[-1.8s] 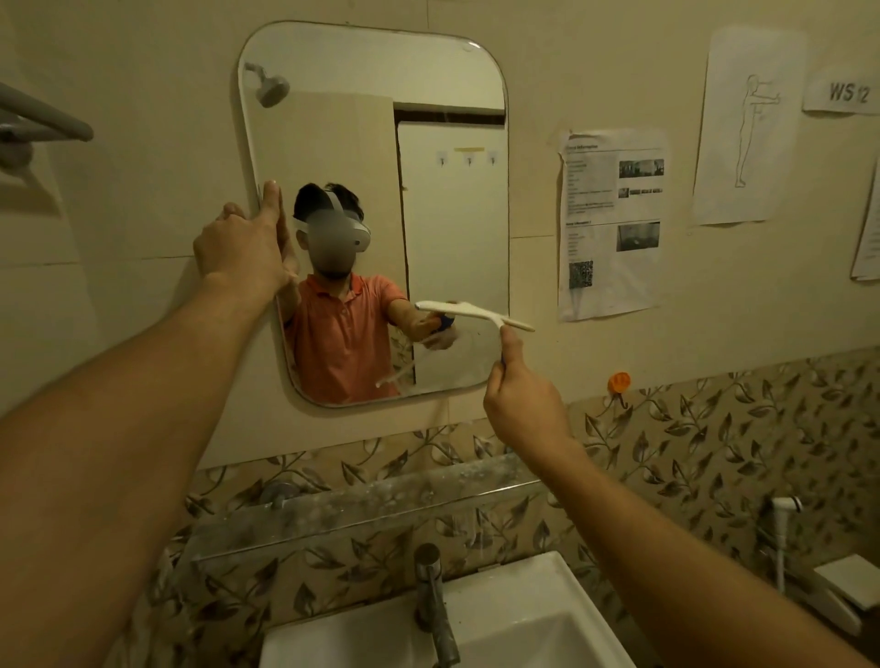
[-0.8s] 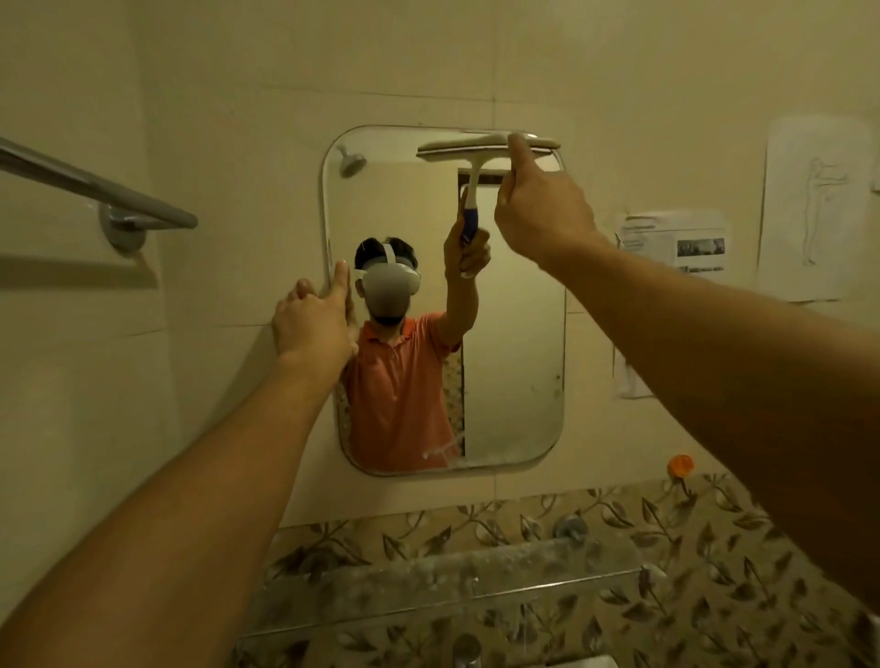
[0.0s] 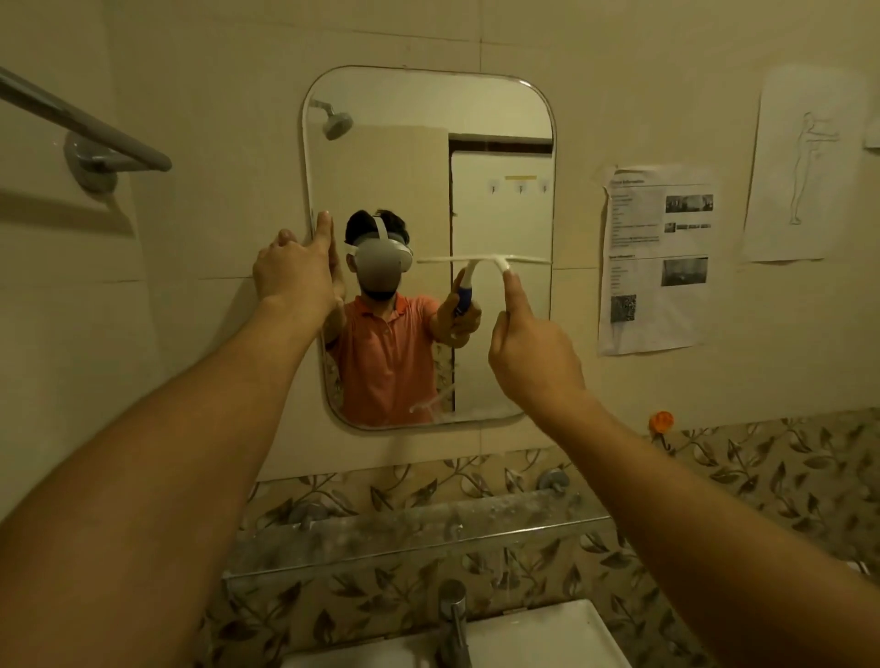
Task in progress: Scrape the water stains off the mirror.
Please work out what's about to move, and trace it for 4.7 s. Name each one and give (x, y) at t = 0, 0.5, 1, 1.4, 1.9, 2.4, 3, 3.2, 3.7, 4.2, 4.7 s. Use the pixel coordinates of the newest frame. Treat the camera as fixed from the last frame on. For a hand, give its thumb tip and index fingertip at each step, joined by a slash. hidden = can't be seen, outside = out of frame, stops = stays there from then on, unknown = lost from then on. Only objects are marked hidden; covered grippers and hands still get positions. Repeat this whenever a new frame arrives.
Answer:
white squeegee with blue grip: (503, 266) (497, 391) (398, 411) (432, 415) (497, 422) (535, 420) (586, 365) (581, 356) (562, 401) (538, 446) (542, 394)
right hand: (504, 317)/(518, 258) (503, 452)/(521, 394) (448, 463)/(408, 416) (497, 454)/(450, 413) (557, 471)/(525, 431) (594, 470)/(565, 429) (611, 432)/(613, 377) (589, 411)/(599, 361) (565, 460)/(580, 407) (550, 510)/(560, 451) (553, 459)/(564, 402)

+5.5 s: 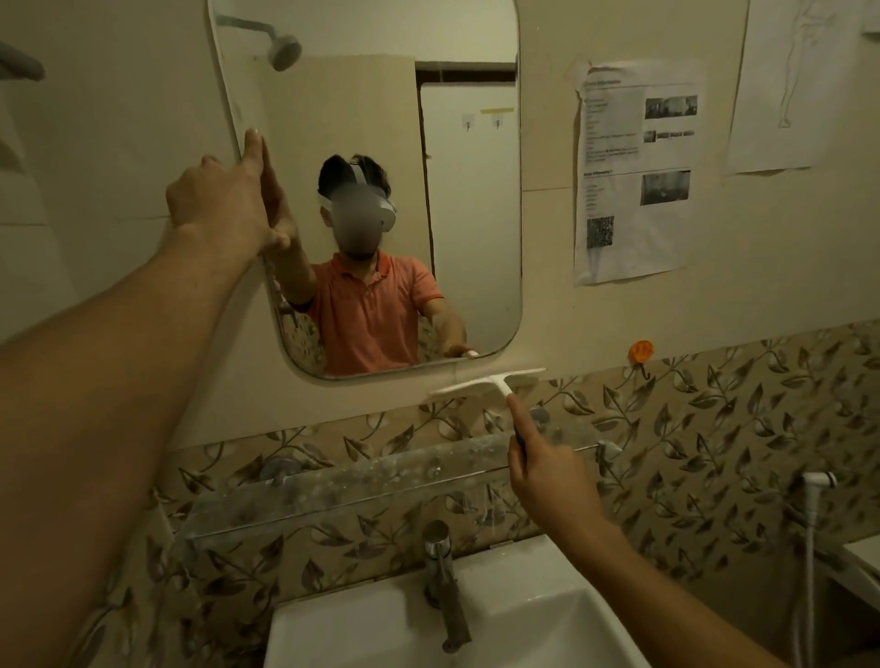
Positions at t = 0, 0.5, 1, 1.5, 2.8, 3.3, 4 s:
white squeegee with blue grip: (503, 387) (494, 287) (474, 328) (483, 383) outside (302, 13) outside
left hand: (298, 242)/(249, 128) (296, 242)/(249, 127) (291, 242)/(249, 127) (294, 242)/(250, 127) (278, 228)/(231, 122) (275, 222)/(226, 120) (277, 225)/(192, 110)
right hand: (512, 440)/(520, 383) (504, 349)/(517, 286) (482, 391)/(497, 329) (489, 438)/(503, 377) outside (346, 108)/(322, 7) outside

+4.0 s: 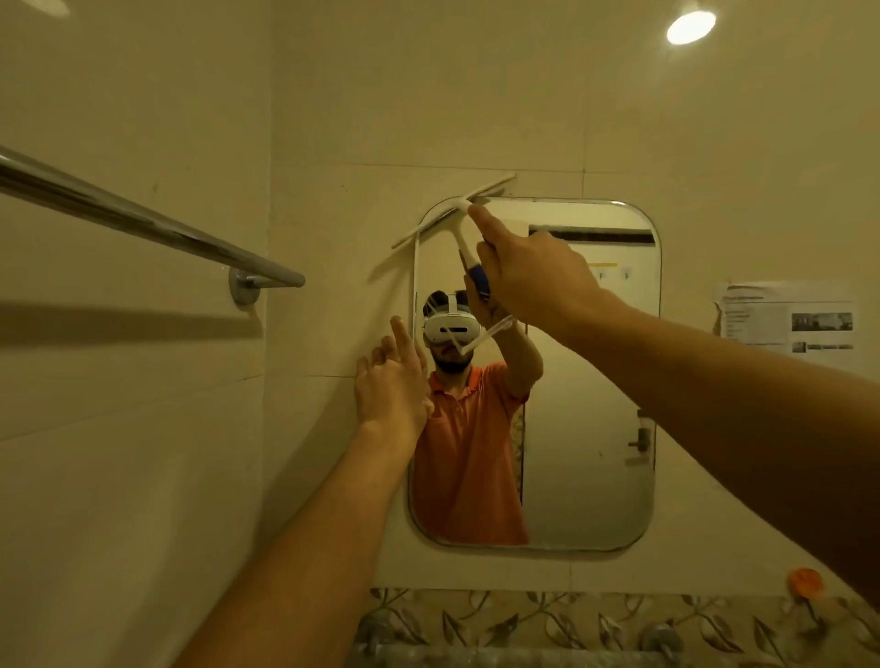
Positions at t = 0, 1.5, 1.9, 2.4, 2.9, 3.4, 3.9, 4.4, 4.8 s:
white squeegee with blue grip: (466, 207) (583, 318) (664, 211) (629, 292) (614, 252) (616, 217) (624, 354) (633, 211) (627, 283)
left hand: (429, 396)/(391, 310) (431, 390)/(411, 307) stops
right hand: (482, 239)/(475, 195) (608, 381)/(613, 318) (656, 249)/(679, 200) (604, 334)/(644, 289) (614, 302)/(635, 248) (625, 274)/(641, 218) (614, 426)/(643, 371) (628, 240)/(641, 198) (615, 324)/(643, 272)

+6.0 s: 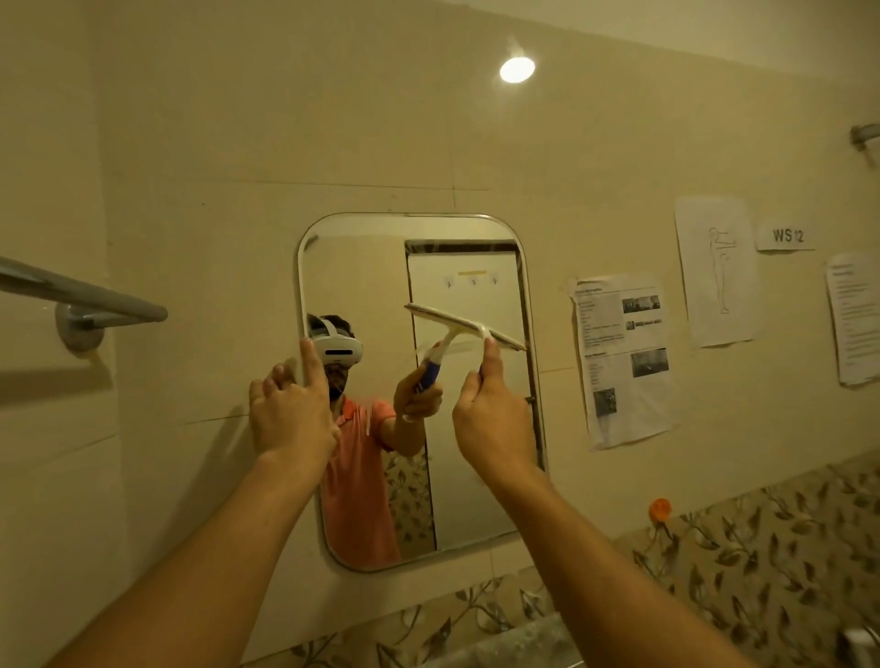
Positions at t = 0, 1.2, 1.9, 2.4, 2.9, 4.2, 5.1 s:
white squeegee with blue grip: (485, 335) (497, 256) (474, 343) (450, 221) (510, 310) (494, 287) (513, 365)
right hand: (472, 372)/(494, 329) (491, 293)/(509, 248) (469, 399)/(487, 338) (472, 254)/(466, 205) (527, 364)/(528, 310) (516, 331)/(509, 280) (522, 426)/(531, 372)

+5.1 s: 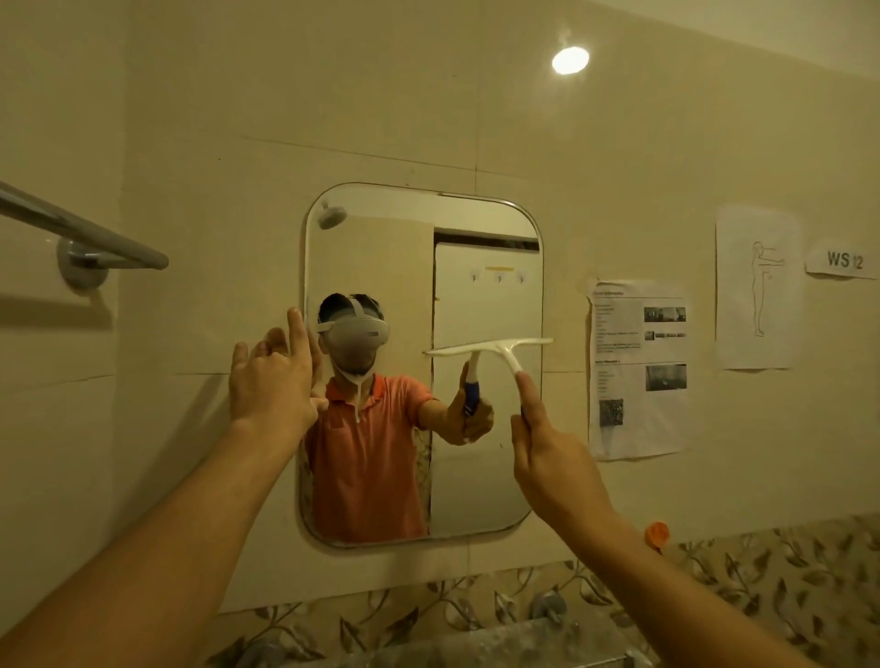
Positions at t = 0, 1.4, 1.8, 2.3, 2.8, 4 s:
white squeegee with blue grip: (510, 358) (428, 227) (412, 268) (417, 369) (337, 253) (338, 261)
left hand: (329, 390)/(291, 297) (326, 394)/(285, 302) (326, 397)/(278, 312) (324, 442)/(284, 374) (320, 439)/(266, 367) (329, 443)/(234, 369)
right hand: (512, 423)/(528, 368) (427, 275)/(447, 223) (407, 331)/(426, 267) (418, 429)/(433, 369) (354, 315)/(355, 247) (351, 315)/(357, 254)

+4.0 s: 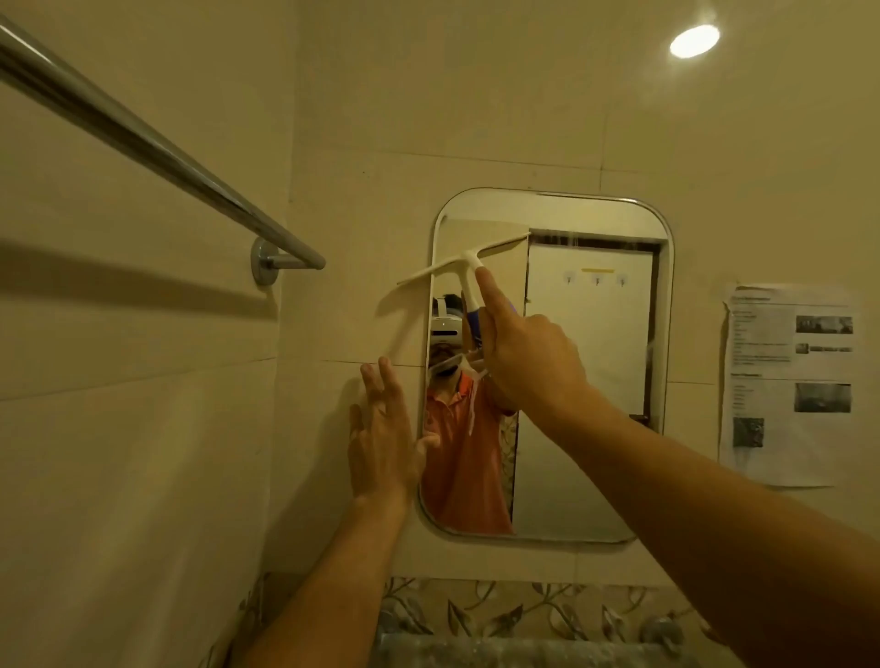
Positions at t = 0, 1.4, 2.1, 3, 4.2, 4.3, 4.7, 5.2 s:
white squeegee with blue grip: (474, 263) (528, 331) (644, 210) (602, 437) (648, 487) (663, 443) (555, 265) (561, 449)
left hand: (449, 434)/(376, 359) (436, 434)/(409, 359) (438, 432)/(420, 354) (440, 434)/(435, 354) (439, 435)/(434, 355) (440, 434)/(434, 353) (426, 433)/(433, 355) (441, 440)/(409, 363)
right hand: (484, 313)/(493, 256) (532, 407)/(546, 339) (635, 245)/(657, 199) (583, 494)/(617, 445) (627, 530)/(664, 493) (637, 487)/(675, 449) (542, 317)/(568, 263) (556, 537)/(586, 477)

